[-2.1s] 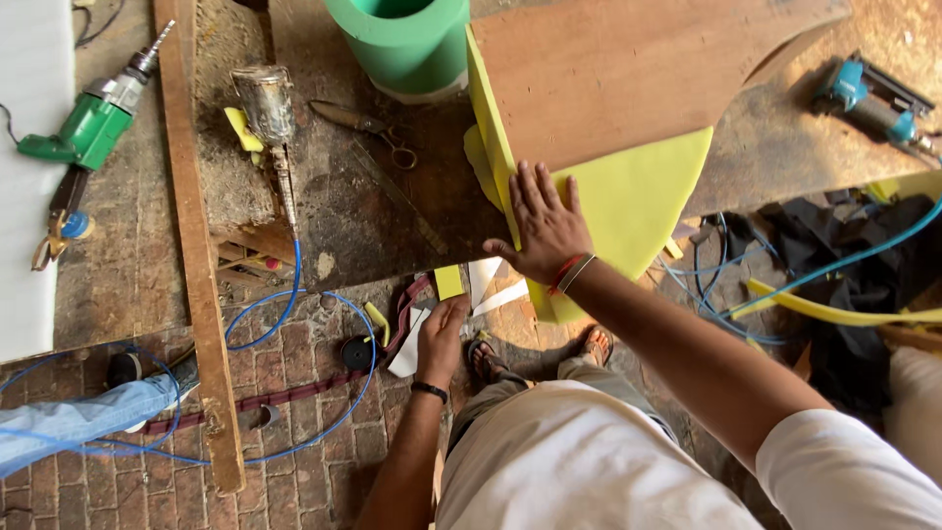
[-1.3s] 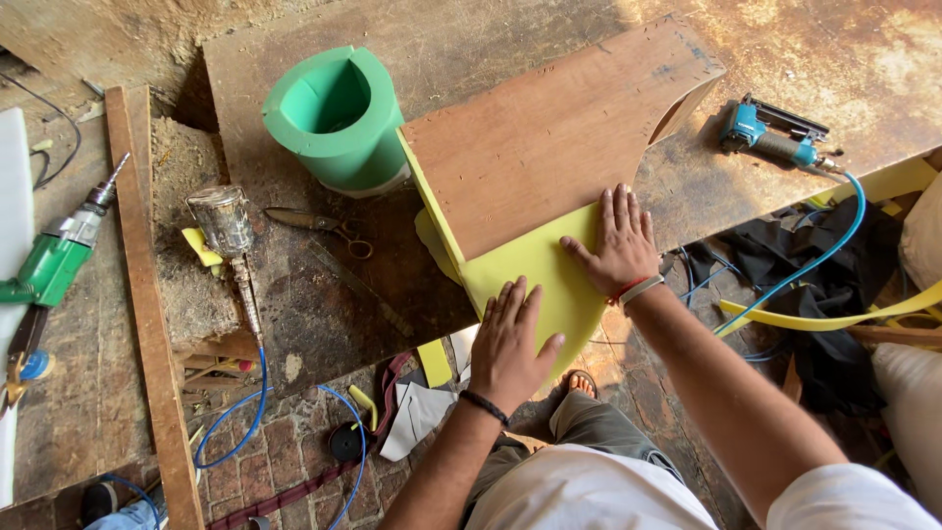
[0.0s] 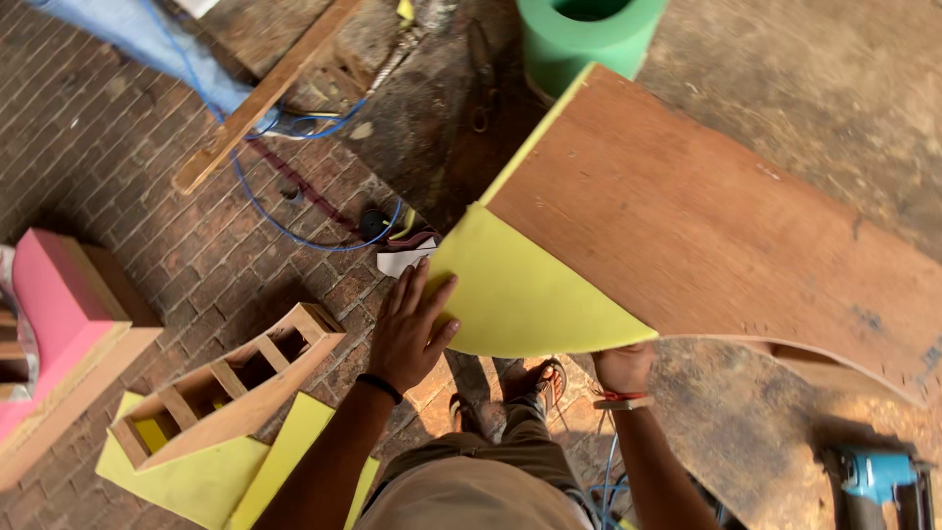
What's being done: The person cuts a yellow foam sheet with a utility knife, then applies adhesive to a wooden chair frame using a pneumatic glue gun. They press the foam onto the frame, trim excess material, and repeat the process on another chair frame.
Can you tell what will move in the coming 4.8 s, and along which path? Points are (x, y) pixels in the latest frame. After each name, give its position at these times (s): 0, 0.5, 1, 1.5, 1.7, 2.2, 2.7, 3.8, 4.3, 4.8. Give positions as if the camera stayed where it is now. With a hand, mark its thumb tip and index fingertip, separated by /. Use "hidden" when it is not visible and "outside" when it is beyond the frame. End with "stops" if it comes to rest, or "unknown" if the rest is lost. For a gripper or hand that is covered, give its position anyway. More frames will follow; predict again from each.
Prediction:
curved wooden chair frame with yellow foam side panel: (662, 243) (562, 260) (332, 321) (250, 345) (215, 332) (192, 282) (181, 252) stops
curved wooden chair frame with yellow foam edge: (228, 386) (228, 386) (228, 386) (228, 386) (228, 386) (228, 386) (228, 386) (228, 386) (254, 365) (252, 324)
left hand: (454, 320)/(446, 275) (337, 293)/(326, 286) (51, 435)/(75, 445) outside outside outside (52, 378)/(68, 391) (196, 362)/(212, 367) (206, 403)/(219, 404) (269, 439)/(284, 439)
right hand: (586, 326)/(596, 314) (555, 346)/(562, 320) (351, 367)/(347, 339) (236, 359)/(239, 348) (190, 342)/(194, 328) (134, 295)/(140, 286) (78, 289)/(82, 288) (89, 331)/(74, 331) (189, 400)/(188, 405) (222, 358)/(225, 344)

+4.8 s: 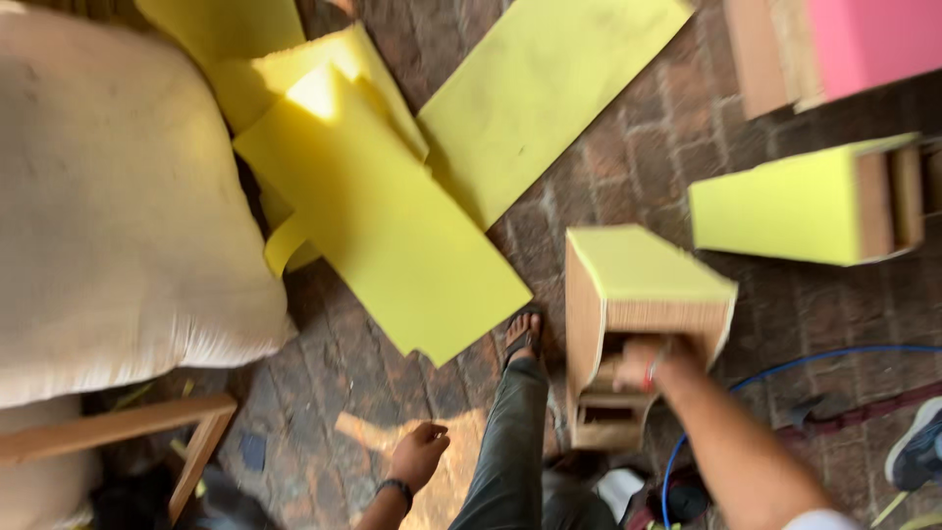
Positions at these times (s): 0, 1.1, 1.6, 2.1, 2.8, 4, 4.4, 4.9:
curved wooden chair frame with yellow foam edge: (640, 331) outside outside outside outside stops
left hand: (454, 429)/(449, 419) outside outside outside outside outside outside outside
right hand: (608, 376)/(629, 367) outside outside outside outside outside outside outside

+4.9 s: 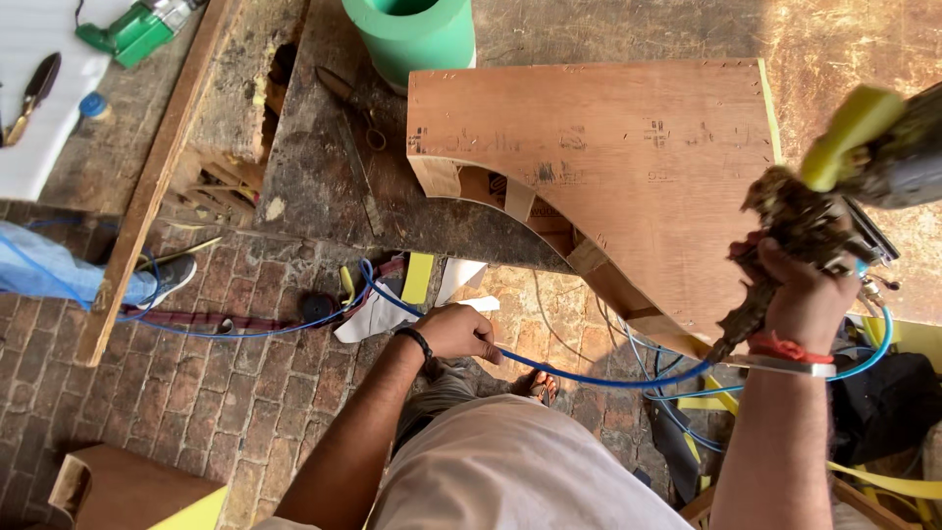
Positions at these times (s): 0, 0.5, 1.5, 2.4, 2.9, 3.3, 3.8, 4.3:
metal pneumatic glue spray gun: (839, 191) (760, 253) (772, 255) outside outside outside (917, 413) (907, 334)
blue air hose of glue gun: (537, 365) (519, 371) (534, 397) (600, 406) (605, 428) (613, 458) (587, 455) (573, 432)
left hand: (503, 366)/(487, 352) (510, 381)/(492, 362) (537, 404)/(520, 383) (610, 410)/(593, 387) (625, 436)/(611, 408) (632, 471)/(625, 440) (599, 465)/(591, 432) (577, 442)/(564, 410)
right hand: (763, 244)/(784, 209) (698, 315)/(695, 286) (700, 331)/(704, 315) (879, 354)/(878, 350) (882, 418)/(897, 392) (879, 488)/(897, 459) (798, 458)/(802, 424) (793, 393)/(800, 369)

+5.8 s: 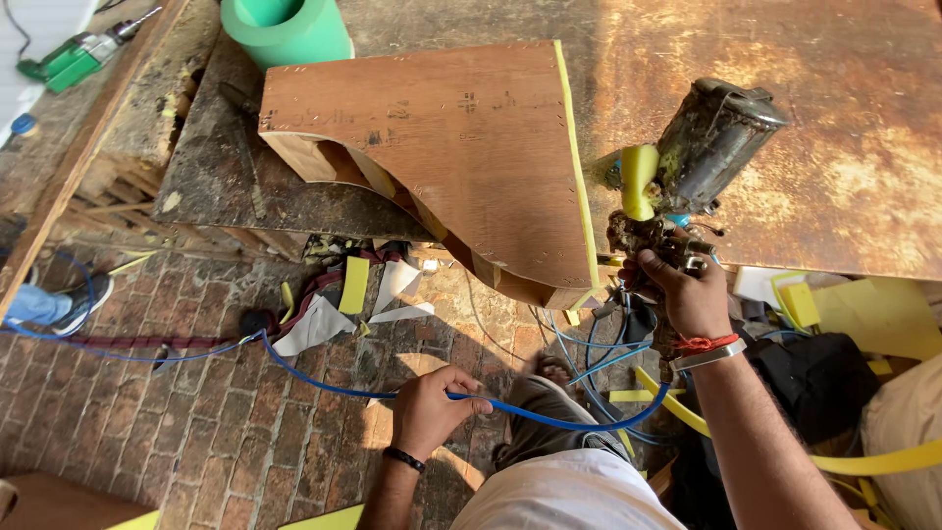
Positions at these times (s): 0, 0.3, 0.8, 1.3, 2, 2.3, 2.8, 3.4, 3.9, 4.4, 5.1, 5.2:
metal pneumatic glue spray gun: (689, 184) (677, 168) (601, 156) (596, 146) (668, 147) (665, 152) (659, 129) (389, 87) (223, 105) (170, 86) (207, 94) (200, 91)
blue air hose of glue gun: (478, 402) (523, 376) (589, 324) (594, 323) (567, 324) (567, 324) (567, 324) (392, 370) (283, 384) (190, 261) stops
left hand: (489, 407)/(468, 389) (520, 404)/(497, 392) (575, 377)/(544, 364) (595, 369)/(563, 359) (571, 248)/(539, 231) (594, 233)/(541, 218) (605, 285)/(605, 284) (431, 345)/(421, 346) (267, 357)/(258, 356) (143, 356)/(136, 356) (109, 370)/(115, 372) (114, 382)/(119, 385)
right hand: (647, 253)/(648, 236) (647, 239)/(652, 217) (615, 224)/(607, 216) (617, 214)/(603, 203) (656, 222)/(648, 200) (656, 225)/(646, 206) (641, 206)/(631, 194) (388, 165)/(382, 153) (228, 176)/(237, 176) (158, 133)/(184, 138) (195, 127)/(225, 106) (190, 131)/(216, 102)

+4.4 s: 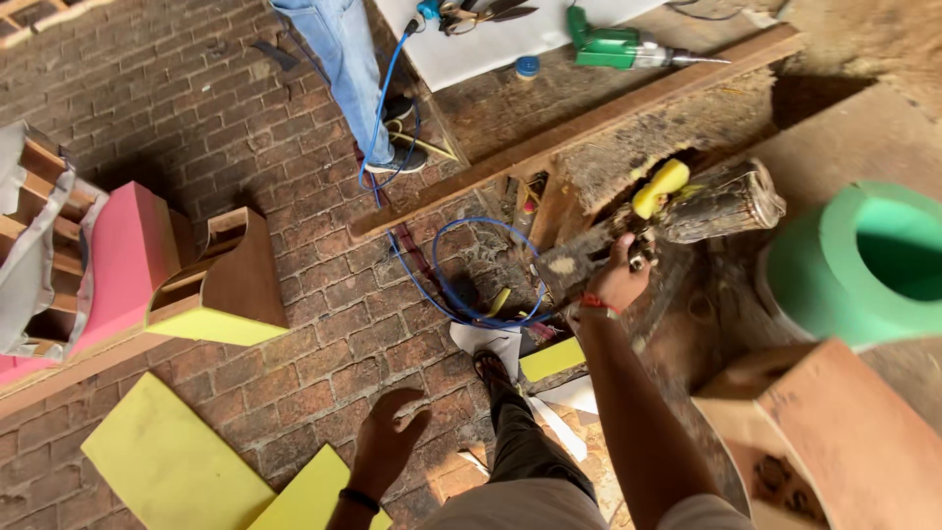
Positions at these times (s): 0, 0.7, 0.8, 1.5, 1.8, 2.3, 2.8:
metal pneumatic glue spray gun: (692, 213) (679, 189) (678, 183) hidden hidden hidden hidden
left hand: (428, 415)/(420, 394) (394, 374)/(392, 367) (387, 384)/(384, 377) outside outside outside outside
right hand: (629, 234)/(634, 241) (632, 196)/(678, 209) (624, 194)/(676, 202) (303, 409)/(293, 383) (255, 508)/(249, 496) outside outside

